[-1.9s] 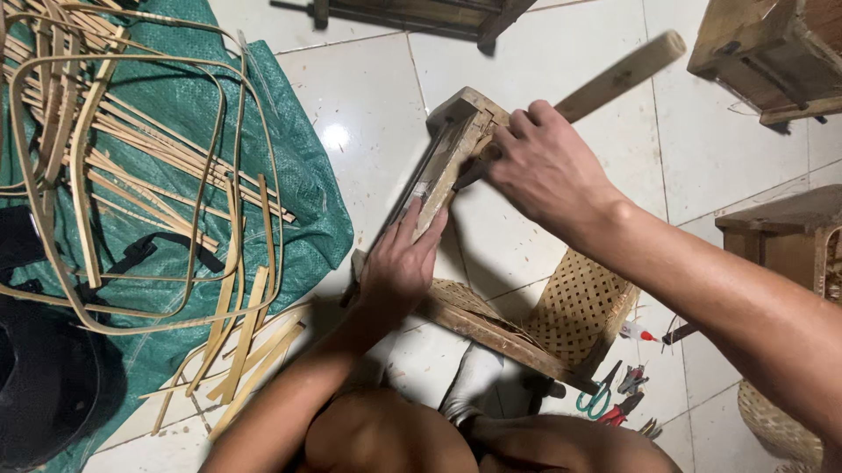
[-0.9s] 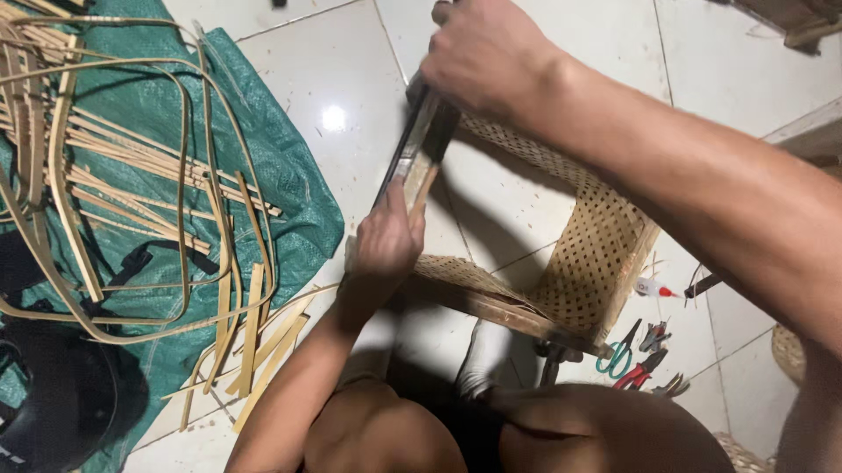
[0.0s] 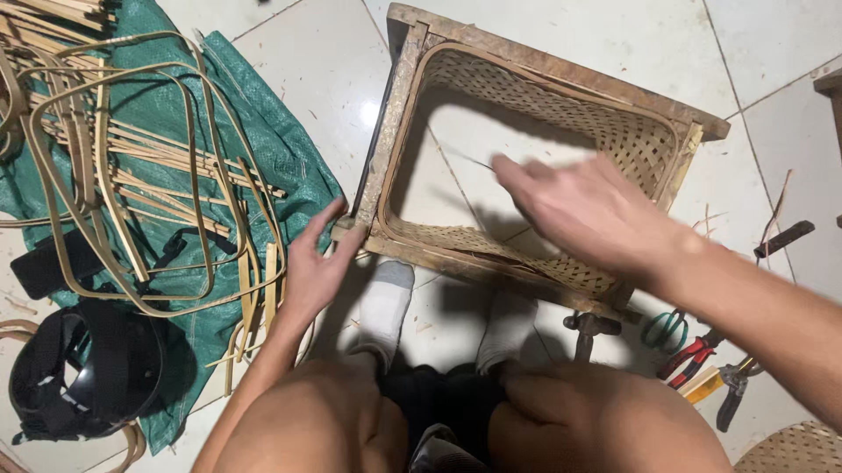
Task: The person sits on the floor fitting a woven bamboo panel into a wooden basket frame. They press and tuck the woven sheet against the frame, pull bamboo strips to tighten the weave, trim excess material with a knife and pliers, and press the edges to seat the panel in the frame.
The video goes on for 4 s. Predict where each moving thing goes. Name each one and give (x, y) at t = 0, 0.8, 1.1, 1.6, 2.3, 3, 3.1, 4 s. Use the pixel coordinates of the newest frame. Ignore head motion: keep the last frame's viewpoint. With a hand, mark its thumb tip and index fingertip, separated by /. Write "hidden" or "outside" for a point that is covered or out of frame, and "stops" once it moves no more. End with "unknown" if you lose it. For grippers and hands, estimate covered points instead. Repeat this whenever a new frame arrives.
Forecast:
wooden frame with woven bamboo panel: (526, 164) (534, 166) (534, 167) (533, 165) (498, 184) (469, 180) (481, 179) (521, 164)
knife with wooden handle: (566, 200) (495, 341) (503, 339) (475, 358) (756, 307) (643, 375) (643, 364) hidden
left hand: (361, 230)/(344, 199) (405, 212)/(388, 166) (412, 215)/(386, 163) (405, 214)/(382, 164) (457, 213)/(439, 175) (467, 304)/(477, 272) (477, 304)/(487, 269) (167, 236)/(116, 230)
right hand: (538, 195)/(517, 173) (436, 310)/(438, 278) (435, 298)/(431, 276) (436, 331)/(439, 290) (767, 279)/(768, 254) (656, 367)/(671, 340) (660, 352)/(685, 330) (738, 246)/(755, 230)

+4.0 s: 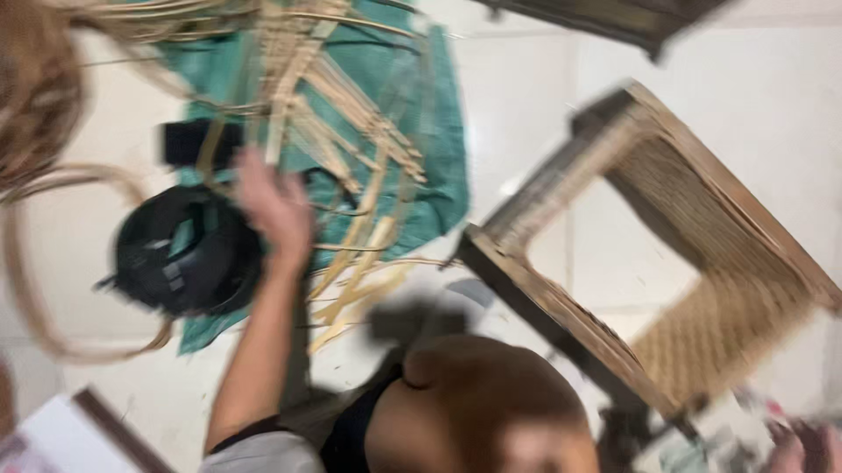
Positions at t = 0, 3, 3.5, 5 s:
thin bamboo hoop: hidden hidden (756, 325) (588, 263)
left hand: (293, 176)/(259, 151) (381, 288)/(402, 279) (576, 298)/(560, 280) (505, 288)/(501, 278)
right hand: (790, 422)/(807, 414) outside outside (747, 305)/(763, 300)

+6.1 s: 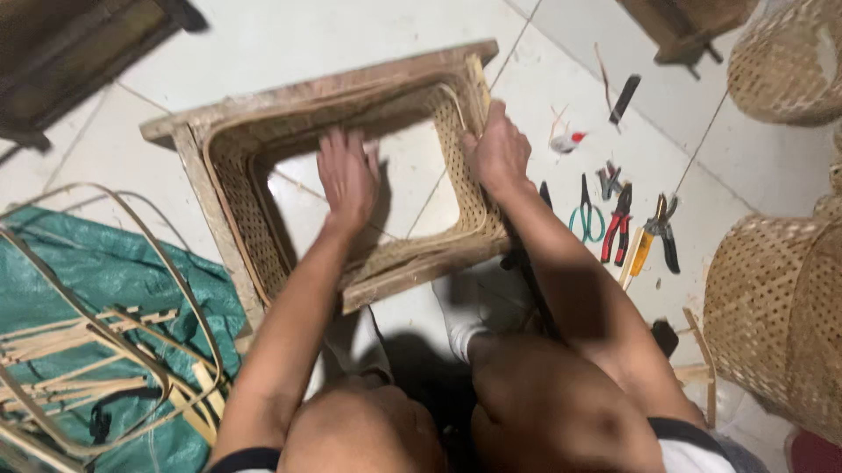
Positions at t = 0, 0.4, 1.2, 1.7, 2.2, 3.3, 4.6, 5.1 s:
wooden frame with woven bamboo panel: (349, 187) (355, 181) (355, 181) (355, 181) (352, 186) (359, 164) stops
thin bamboo hoop: (355, 184) (354, 184) (369, 185) (358, 187) (355, 179) (358, 181) (379, 190) (373, 178)
left hand: (375, 144)/(361, 131) (354, 143)/(352, 129) (314, 277)/(306, 268) (310, 247)/(317, 235) (388, 133)/(376, 109) (428, 120)/(423, 133) (306, 291)/(298, 272) (315, 289)/(290, 274)
right hand: (466, 138)/(494, 111) (475, 173)/(514, 122) (370, 118)/(368, 124) (469, 157)/(484, 122) (478, 167)/(500, 146) (472, 162)/(489, 127) (348, 169)/(342, 156) (349, 133)/(347, 137)

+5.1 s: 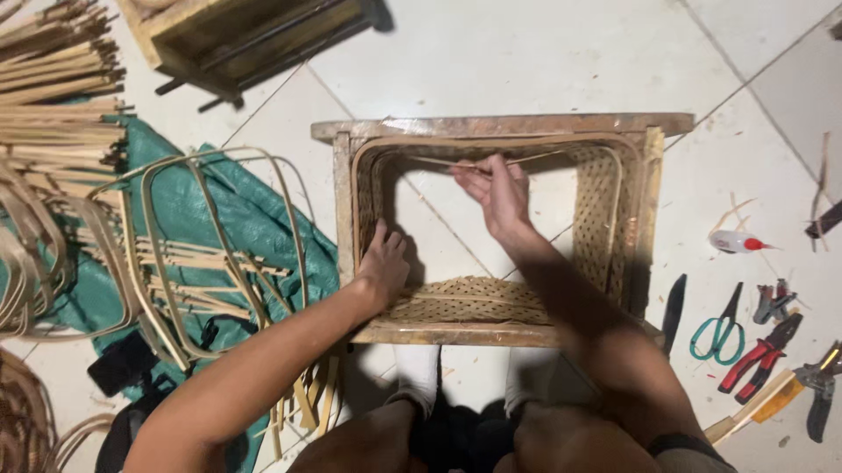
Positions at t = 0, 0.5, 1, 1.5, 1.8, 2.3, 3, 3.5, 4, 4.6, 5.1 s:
wooden frame with woven bamboo panel: (497, 230) (497, 230) (497, 230) (497, 230) (497, 230) (497, 230) (490, 242) (489, 230) (488, 217) (469, 215) (469, 215)
thin bamboo hoop: (497, 227) (500, 226) (504, 226) (497, 224) (491, 227) (482, 227) (492, 208) stops
left hand: (401, 296)/(384, 273) (396, 294)/(386, 272) (400, 294)/(385, 275) (413, 300)/(412, 291) (411, 301)/(433, 287) (506, 197)/(510, 161) (481, 336)/(486, 293) (474, 333)/(476, 292) (427, 304)/(408, 264) (304, 301)/(321, 310) (295, 303)/(310, 308)
right hand: (488, 160)/(485, 164) (424, 294)/(468, 293) (430, 298)/(466, 294) (504, 151)/(496, 153) (499, 149)/(495, 159) (536, 255)/(597, 211) (565, 346)/(574, 298) (523, 341)/(521, 298) (551, 319)/(538, 277) (606, 244)/(614, 216) (694, 284)/(745, 259)

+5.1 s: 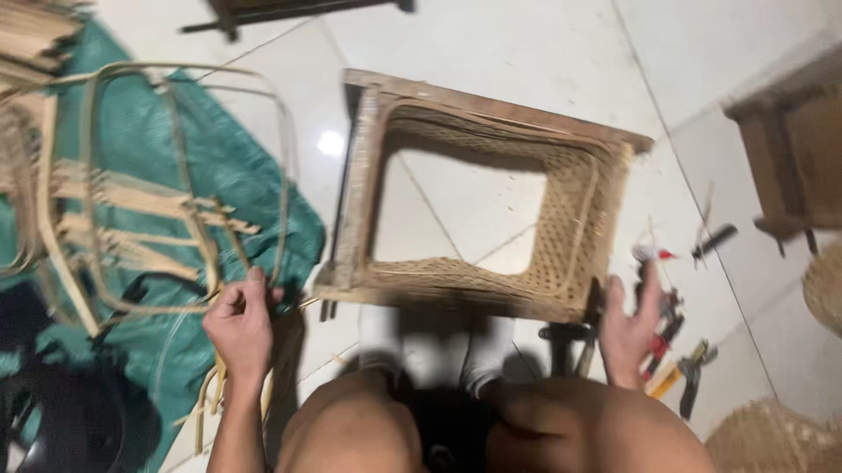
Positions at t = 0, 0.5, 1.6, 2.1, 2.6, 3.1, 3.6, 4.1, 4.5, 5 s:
wooden frame with woven bamboo panel: (476, 204) (481, 210) (485, 182) stops
wide pale bamboo hoop: hidden hidden hidden outside outside (524, 158) (533, 182) (541, 156) (505, 174) (481, 185)
left hand: (256, 271)/(267, 281) (358, 249)/(329, 221) outside outside outside (336, 222)/(343, 195) (405, 280)/(401, 244) (409, 302)/(394, 255) (396, 308)/(388, 263) (372, 302)/(373, 265)
right hand: (615, 281)/(649, 264) (578, 270)/(597, 249) unknown

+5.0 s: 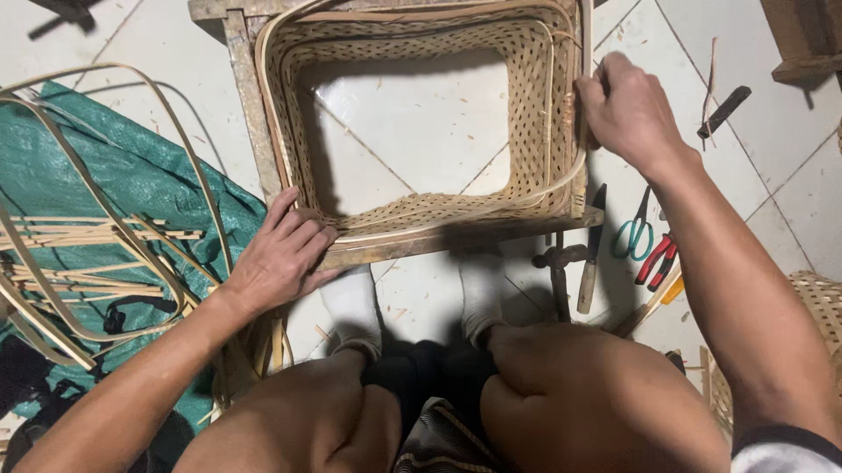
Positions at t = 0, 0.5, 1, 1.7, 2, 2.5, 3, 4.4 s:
wooden frame with woven bamboo panel: (414, 125) (414, 125) (417, 135) (404, 130) (409, 132) (409, 132) (433, 116) (432, 134)
wide pale bamboo hoop: (424, 112) (430, 109) (425, 123) (419, 112) (422, 115) (419, 108) (432, 99) (440, 128)
left hand: (340, 268)/(331, 229) (343, 272)/(333, 238) (342, 273)/(333, 239) (346, 271)/(335, 237) (352, 269)/(342, 235) (352, 267)/(343, 233) (364, 257)/(346, 226) (299, 113)/(256, 45)
right hand: (585, 83)/(599, 98) (583, 82)/(596, 96) (579, 92)/(604, 114) (585, 105)/(593, 126) (591, 111)/(595, 131) (573, 121)/(581, 129) (597, 134)/(598, 124) (391, 46)/(421, 22)

